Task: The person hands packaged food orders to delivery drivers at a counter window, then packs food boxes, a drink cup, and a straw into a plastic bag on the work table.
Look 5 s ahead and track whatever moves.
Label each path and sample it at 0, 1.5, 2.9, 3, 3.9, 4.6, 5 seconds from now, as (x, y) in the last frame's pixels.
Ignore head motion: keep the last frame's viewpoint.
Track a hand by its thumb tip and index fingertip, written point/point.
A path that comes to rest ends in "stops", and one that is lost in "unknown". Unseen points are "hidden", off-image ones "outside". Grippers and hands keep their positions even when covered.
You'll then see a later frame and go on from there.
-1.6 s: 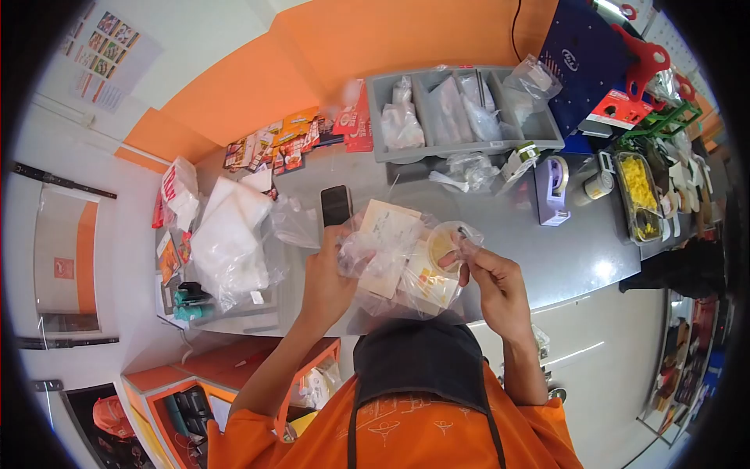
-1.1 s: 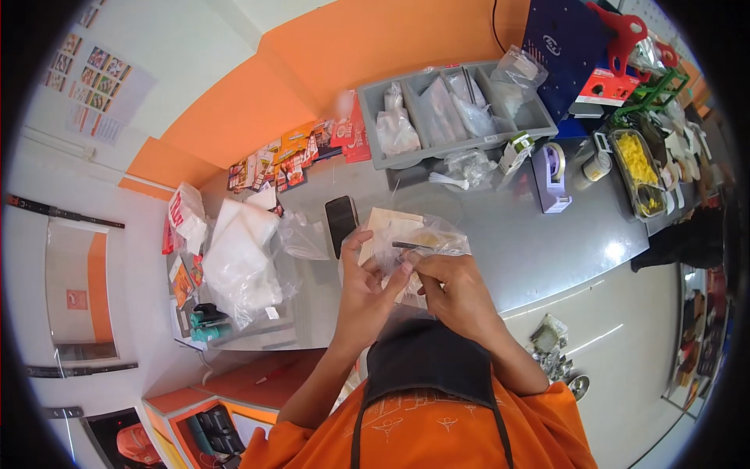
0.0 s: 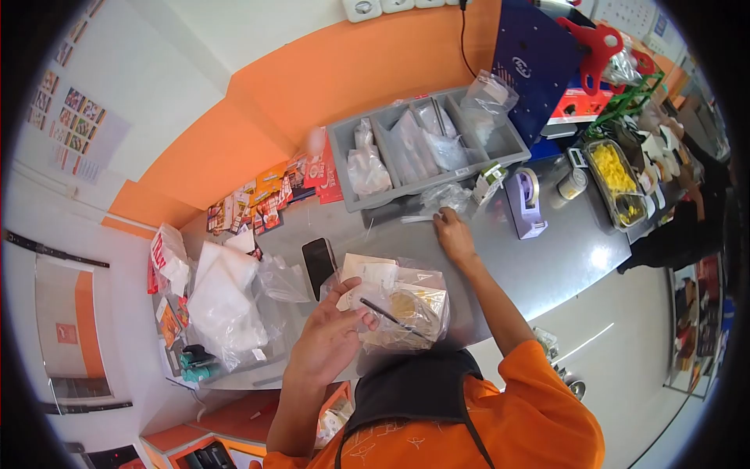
clear plastic bag of food boxes: (387, 298) (354, 300) (367, 312) stops
bagged drink cup: (404, 307) (384, 311) (385, 324) (387, 325) (389, 320) (386, 322) (384, 323)
wrapped black straw: (388, 315) (383, 307) (388, 299) (388, 297) (377, 285) (371, 287) (370, 285)
bundle of white zip ties: (420, 218) (422, 223) (428, 233) stops
left hand: (361, 312)/(362, 280) (359, 310)/(360, 291) (370, 308)/(358, 275) (372, 310)/(358, 277) (371, 314)/(356, 284) (335, 317)/(330, 291) (340, 324)/(331, 310)
right hand: (441, 226)/(436, 217) (438, 238)/(439, 233) (441, 319)/(443, 316) (439, 321)/(443, 317) (380, 302)/(372, 300) (370, 304)/(366, 301) (371, 304)/(373, 301)

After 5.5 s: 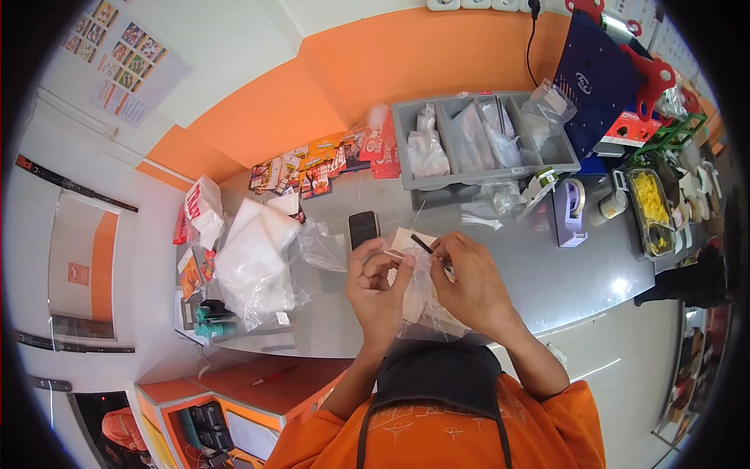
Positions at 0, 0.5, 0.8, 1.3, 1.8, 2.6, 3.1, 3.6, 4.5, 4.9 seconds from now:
clear plastic bag of food boxes: (420, 284) (429, 283) (430, 284) (429, 281) (427, 280) (419, 277) (426, 280) (426, 281) (464, 300) (465, 301)
bagged drink cup: hidden hidden hidden hidden (442, 299) (438, 275) (441, 282) (443, 290) hidden hidden
wrapped black straw: (430, 251) (439, 243) (421, 240) (417, 239) (414, 240) (414, 241) (411, 237) (414, 233) hidden hidden
white zip tie: (395, 254) (428, 260) (425, 251) (418, 252) (412, 249) (399, 252) (410, 251) (412, 250) hidden hidden
left hand: (411, 260)/(399, 250) (431, 264)/(429, 261) (417, 260)/(414, 252) (410, 258)/(401, 244) (391, 255)/(390, 248) (389, 259)/(384, 263) (407, 254)/(398, 250) (403, 255)/(404, 247) (397, 251)/(397, 248) (399, 247)/(398, 245)
right hand: (438, 261)/(440, 256) (444, 256)/(450, 247) (428, 256)/(429, 244) (426, 256)/(425, 247) (427, 257)/(429, 251) (419, 257)/(426, 252) (415, 255)/(416, 245) (420, 255)/(418, 244) (424, 258)/(421, 250) (426, 260)/(422, 252)

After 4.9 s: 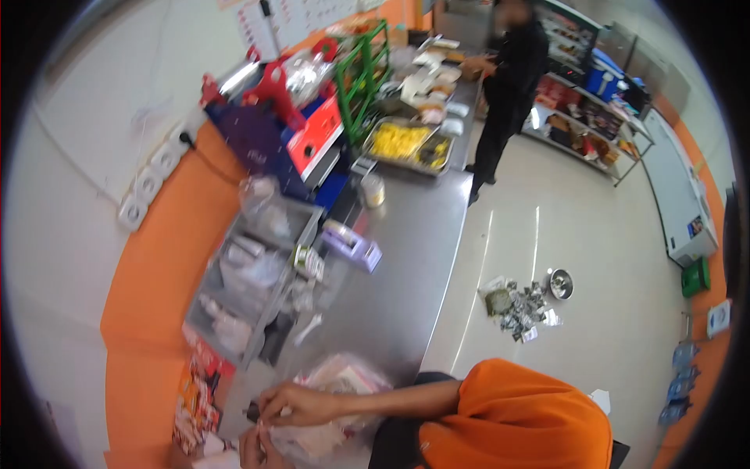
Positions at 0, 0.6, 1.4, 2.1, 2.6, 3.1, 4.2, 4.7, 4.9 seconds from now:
clear plastic bag of food boxes: (330, 410) (326, 405) (320, 403) (279, 431) (282, 456) (283, 440) (290, 415) (283, 416) (284, 421)
bagged drink cup: hidden (334, 389) (327, 392) (305, 420) (289, 439) (292, 421) (308, 404) (321, 404) (323, 410)
wrapped black straw: hidden hidden (259, 411) hidden hidden (276, 397) (311, 399) (337, 417) (341, 412)
white zip tie: hidden (266, 428) (264, 424) (265, 418) (265, 413) hidden (310, 416) (337, 426) (344, 419)
left hand: (258, 429)/(257, 427) (264, 432)/(261, 427) (266, 433)/(261, 426) (280, 431)/(266, 422) (265, 422)/(258, 417) (312, 423)/(298, 416) (314, 433)/(313, 424) (344, 447)/(336, 430) (351, 439)/(342, 423)
right hand: (272, 425)/(265, 422) (273, 426)/(270, 424) (272, 424)/(272, 420) (275, 420)/(272, 417) (264, 407)/(265, 408) (306, 395)/(310, 393) (289, 383)/(275, 374) (301, 395)/(277, 392) (308, 404)/(267, 394)

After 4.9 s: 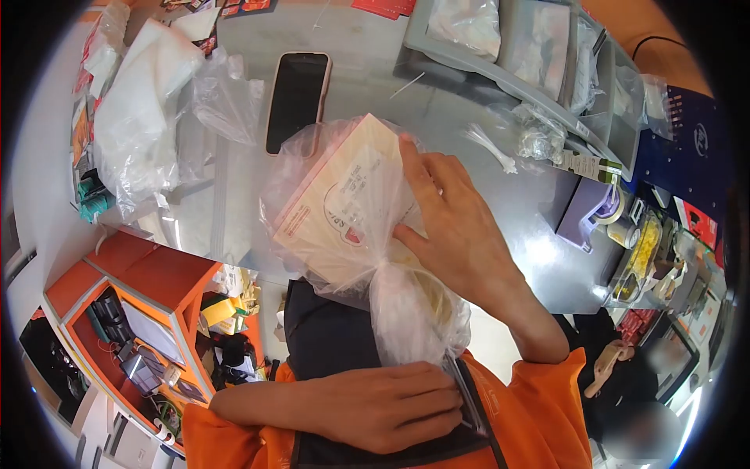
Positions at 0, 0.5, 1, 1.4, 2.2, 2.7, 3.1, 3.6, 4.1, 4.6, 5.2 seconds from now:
clear plastic bag of food boxes: (357, 209) (336, 221) (319, 230) (318, 244) (395, 247) (386, 254) (384, 250) stops
bagged drink cup: (427, 305) (412, 305) (398, 308) (391, 304) (417, 316) (412, 324) (416, 318) (417, 315) (410, 310) stops
wrapped black straw: (466, 395) (434, 370) (459, 354) (411, 358) (312, 356) (327, 351) (327, 339) (331, 326) (333, 335) stops
white zip tie: (466, 424) hidden hidden hidden (309, 409) (325, 394) (341, 390) (336, 383) (353, 377) (353, 372) (349, 372)
left hand: (424, 432)/(451, 411) (401, 416)/(430, 400) (428, 407)/(442, 397) (393, 399)/(409, 389) (299, 386)/(293, 397) (316, 383)/(308, 391) (331, 377)/(323, 383) (339, 383)/(320, 372) (347, 372)/(338, 372) (346, 370)/(337, 369) (341, 366)/(330, 364)
right hand: (405, 229)/(406, 136) (397, 205)/(377, 143) (373, 195)/(332, 175) (347, 166)/(333, 150) (424, 208)/(435, 186) (403, 197)/(407, 181) (400, 175)/(397, 178) (403, 181)/(399, 200) (412, 183)/(394, 166) stops

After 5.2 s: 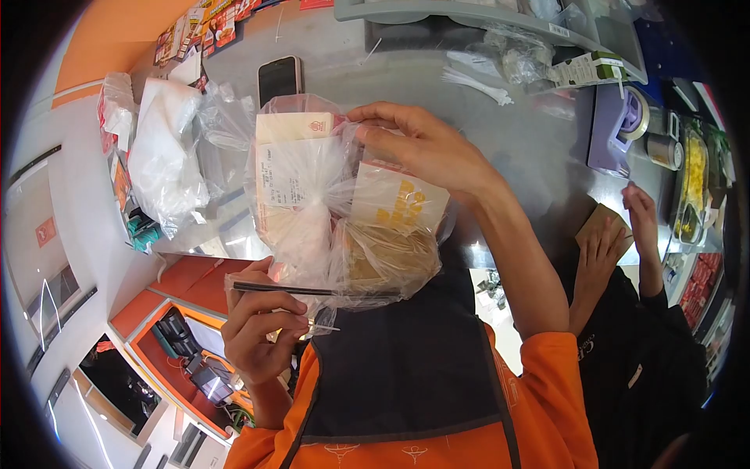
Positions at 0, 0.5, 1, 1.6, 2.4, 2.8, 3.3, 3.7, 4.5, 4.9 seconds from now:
clear plastic bag of food boxes: (342, 195) (337, 194) (328, 193) (348, 172) (356, 167) (360, 166) (356, 161) (362, 170) (375, 182) (375, 182)
bagged drink cup: (384, 258) (385, 257) (382, 258) (405, 251) (384, 264) (390, 264) (379, 258) (394, 273) (380, 285) (380, 285)
wrapped black straw: (302, 291) (310, 291) (314, 291) (281, 274) (289, 294) (291, 289) (306, 300) (314, 294) hidden hidden
white zip tie: (323, 328) (315, 323) (305, 324) (312, 332) (323, 345) (344, 350) (344, 359) (353, 373) hidden hidden
left hand: (316, 321)/(301, 317) (307, 316)/(298, 311) (292, 317)/(281, 309) (300, 304)/(297, 306) (314, 332)/(311, 336) (321, 332)/(329, 331) (313, 352)/(327, 353) (322, 350)/(333, 360) (193, 152)/(189, 144) (182, 202)/(177, 192)
right hand: (358, 133)/(349, 125) (350, 140)/(352, 121) (340, 138)/(353, 126) (320, 344)/(333, 321) (336, 360)/(324, 351) (349, 376)/(336, 367) (347, 374)/(343, 367) (366, 391)/(355, 392) (497, 192)/(537, 148) (519, 416)/(552, 395)

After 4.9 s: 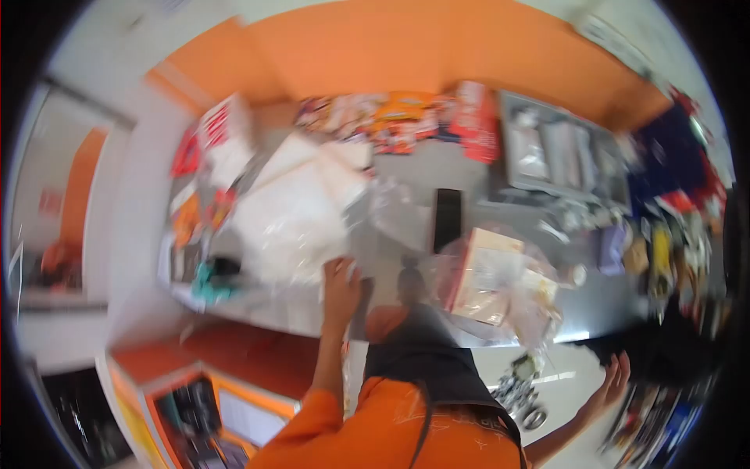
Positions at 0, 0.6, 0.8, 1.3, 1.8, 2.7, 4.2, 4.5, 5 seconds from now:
clear plastic bag of food boxes: (495, 279) (495, 279) (495, 279) (495, 279) (495, 279) (483, 287) (480, 281) (469, 277) (471, 276)
bagged drink cup: (539, 322) (539, 322) (539, 322) (539, 322) (539, 322) hidden (559, 292) (553, 270) (564, 268)
left hand: (357, 270)/(352, 260) (565, 165)/(569, 161) (556, 165)/(553, 159) (564, 163)/(562, 162) (564, 142)/(563, 141) (513, 357)/(518, 351) (506, 297)/(524, 270) (493, 288)/(504, 260) (496, 291)/(504, 257)
right hand: (616, 365)/(623, 354) (459, 380)/(459, 377) (476, 378)/(473, 377) (488, 397)/(485, 399) (613, 220)/(614, 212) (499, 357)/(512, 345) (548, 311)/(571, 279) (546, 293)/(567, 256) (565, 292)/(579, 260)

